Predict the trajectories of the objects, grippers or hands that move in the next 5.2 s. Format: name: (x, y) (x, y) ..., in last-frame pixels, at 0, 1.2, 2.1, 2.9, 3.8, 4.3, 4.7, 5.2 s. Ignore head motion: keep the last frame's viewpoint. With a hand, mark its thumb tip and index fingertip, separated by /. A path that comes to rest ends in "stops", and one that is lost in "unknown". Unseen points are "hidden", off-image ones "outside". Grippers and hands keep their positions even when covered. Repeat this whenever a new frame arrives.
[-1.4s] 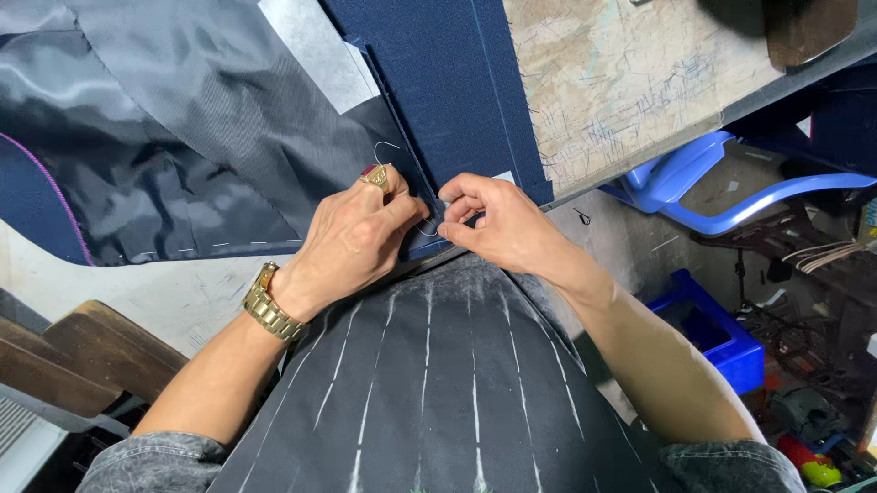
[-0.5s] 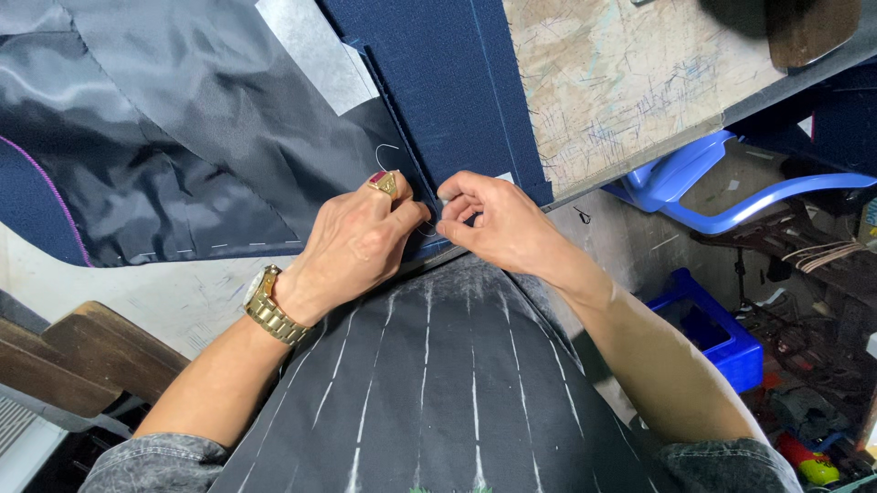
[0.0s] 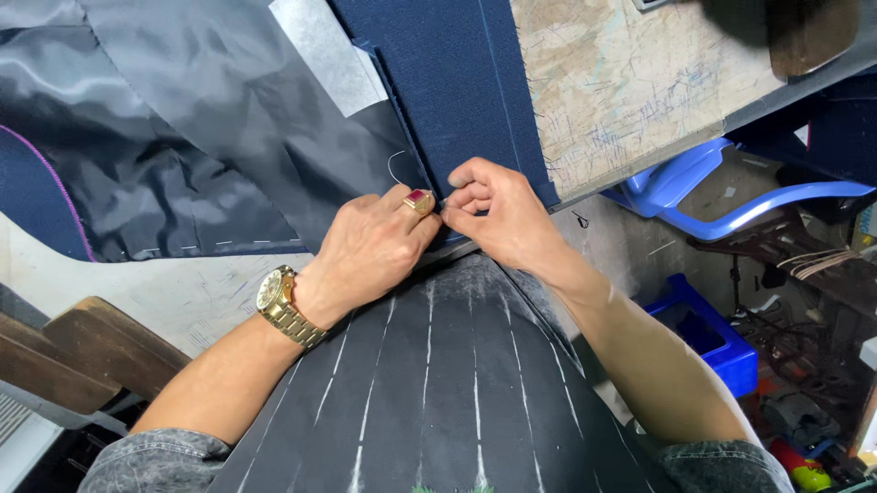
navy jacket with gray lining: (269, 85) (266, 83) (250, 81) (214, 43) (200, 9) (216, 2) (237, 22) (215, 24)
sewing needle with white thread: (440, 214) (439, 216) (441, 218) (412, 199) (400, 168) (384, 147) (405, 191) (381, 152)
left hand: (429, 221)/(422, 231) (424, 217)/(418, 226) (433, 220)/(420, 226) (395, 199)/(401, 204) (395, 158)/(393, 163) (378, 142)/(376, 143) (401, 191)/(401, 193) (371, 148)/(369, 150)
right hand: (448, 215)/(450, 182) (450, 235)/(440, 227) (450, 247)/(444, 226) (573, 170)/(575, 155) (425, 272)/(433, 264) (475, 240)/(492, 228) (474, 231)/(517, 226) (466, 6)/outside

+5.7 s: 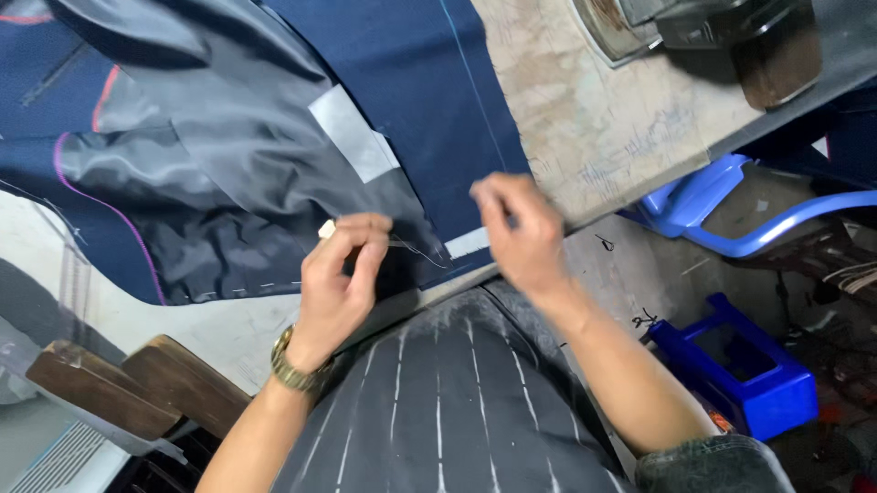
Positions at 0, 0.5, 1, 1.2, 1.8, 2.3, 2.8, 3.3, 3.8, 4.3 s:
navy jacket with gray lining: (281, 123) (281, 123) (281, 123) (281, 123) (299, 128) (300, 130) (296, 133) stops
sewing needle with white thread: (391, 240) (408, 283) (424, 274) (422, 269) (428, 266) (430, 271) (430, 270) (434, 271) (434, 268) (433, 309)
left hand: (380, 237)/(387, 243) (398, 288)/(393, 292) (416, 279)/(417, 277) (413, 275)/(413, 270) (417, 276)/(419, 273) (419, 282)/(422, 277) (419, 279)/(420, 275) (423, 283)/(424, 278) (425, 270)/(428, 271) (423, 304)/(427, 311)
right hand: (477, 185)/(469, 187) (483, 270)/(488, 253) (473, 284)/(469, 273) (477, 262)/(485, 244) (455, 254)/(461, 228) (454, 265)/(444, 236) (455, 264)/(448, 235) (456, 264)/(447, 235) (451, 263)/(448, 238) (451, 267)/(451, 242)

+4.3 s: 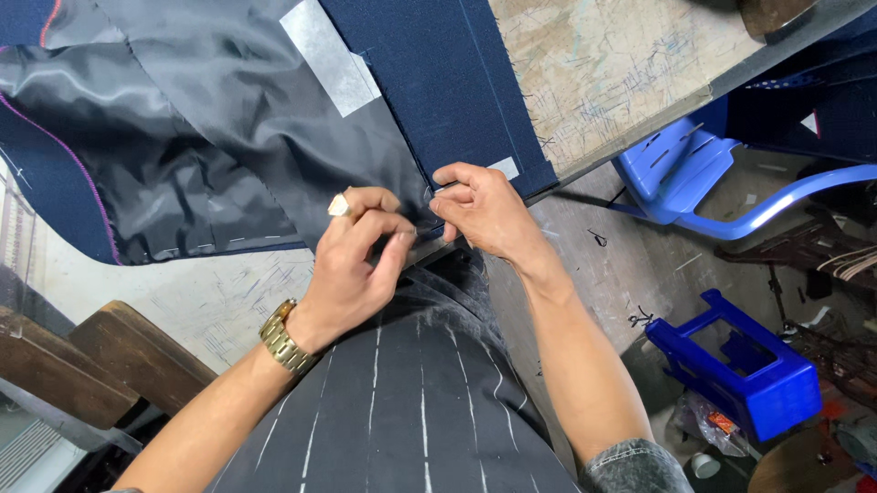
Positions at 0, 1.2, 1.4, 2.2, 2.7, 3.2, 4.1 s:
navy jacket with gray lining: (263, 86) (250, 36) (250, 36) (250, 36) (250, 36) outside outside
sewing needle with white thread: (415, 233) (318, 224) (323, 274) (209, 280) (313, 98) (357, 19) outside
left hand: (404, 228)/(407, 235) (331, 243)/(343, 242) (319, 270)/(328, 267) (215, 285)/(201, 286) (298, 110)/(316, 97) (359, 39)/(358, 10) outside
right hand: (436, 207)/(436, 184) (394, 296)/(400, 261) (411, 315)/(421, 291) (476, 348)/(483, 318) (468, 263)/(465, 256) (342, 127)/(355, 101) (320, 112)/(343, 90)

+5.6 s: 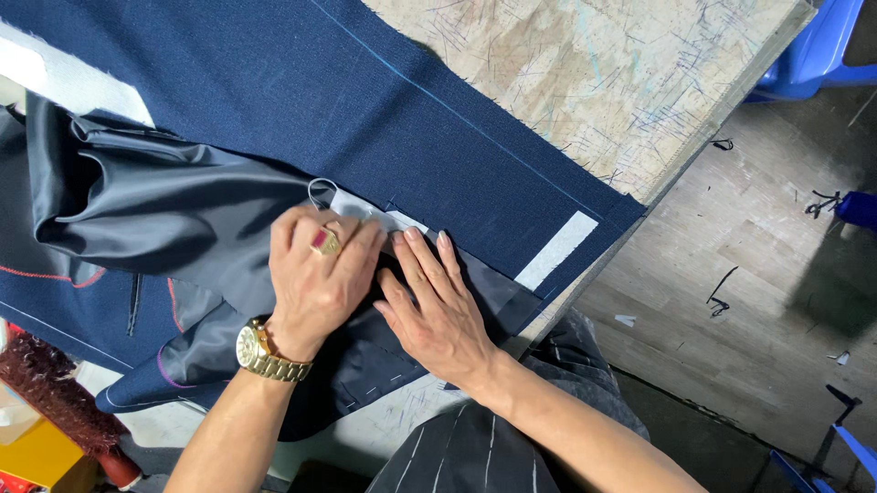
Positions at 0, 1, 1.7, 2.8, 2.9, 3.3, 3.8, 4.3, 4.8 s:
navy jacket with gray lining: (260, 185) (260, 185) (328, 198) (350, 232) stops
sewing needle with white thread: (382, 229) (394, 226) (407, 223) (407, 228) (408, 229) (403, 221) (400, 223) (491, 289) (508, 297)
left hand: (380, 230)/(376, 226) (379, 245)/(390, 228) (394, 234)/(401, 230) (390, 226)/(408, 230) (392, 226)/(411, 230) (389, 227)/(410, 229) (399, 230)/(413, 230) (477, 293)/(485, 284) (497, 296)/(500, 296)
right hand: (374, 295)/(380, 269) (377, 296)/(382, 268) (444, 354)/(450, 330) (509, 381)/(513, 371) (500, 382)/(509, 375) (505, 371)/(517, 366) (510, 367)/(517, 358) (513, 368)/(519, 352) (501, 372)/(507, 355)

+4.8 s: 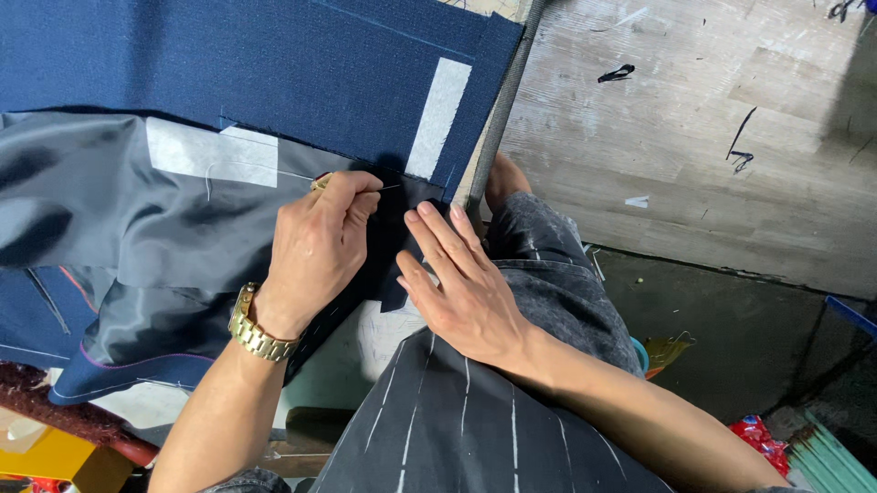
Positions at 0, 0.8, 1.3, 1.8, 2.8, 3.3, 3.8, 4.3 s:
right hand: (399, 272)/(400, 252) (393, 272)/(392, 249) (391, 269)/(390, 250) (392, 262)/(391, 242) (384, 265)/(389, 242) (441, 217)/(459, 172) (410, 235)/(430, 222) (405, 224)/(416, 242)

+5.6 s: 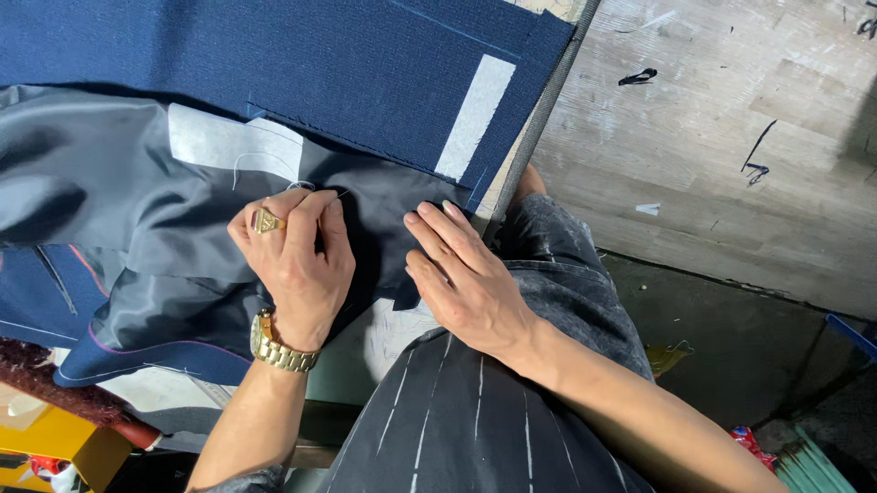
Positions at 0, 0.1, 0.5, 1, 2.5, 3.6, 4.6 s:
sewing needle with white thread: (341, 193) (337, 194) (389, 204) (415, 190) (422, 184) stops
left hand: (324, 193)/(331, 198) (317, 197)/(325, 200) (370, 198)/(378, 204) (393, 182)/(401, 186) (403, 174)/(408, 178) stops
right hand: (404, 263)/(410, 252) (404, 262)/(410, 253) (407, 264)/(410, 252) (407, 263)/(410, 252) (407, 263)/(413, 250) (407, 262)/(413, 251) (431, 240)/(452, 232)

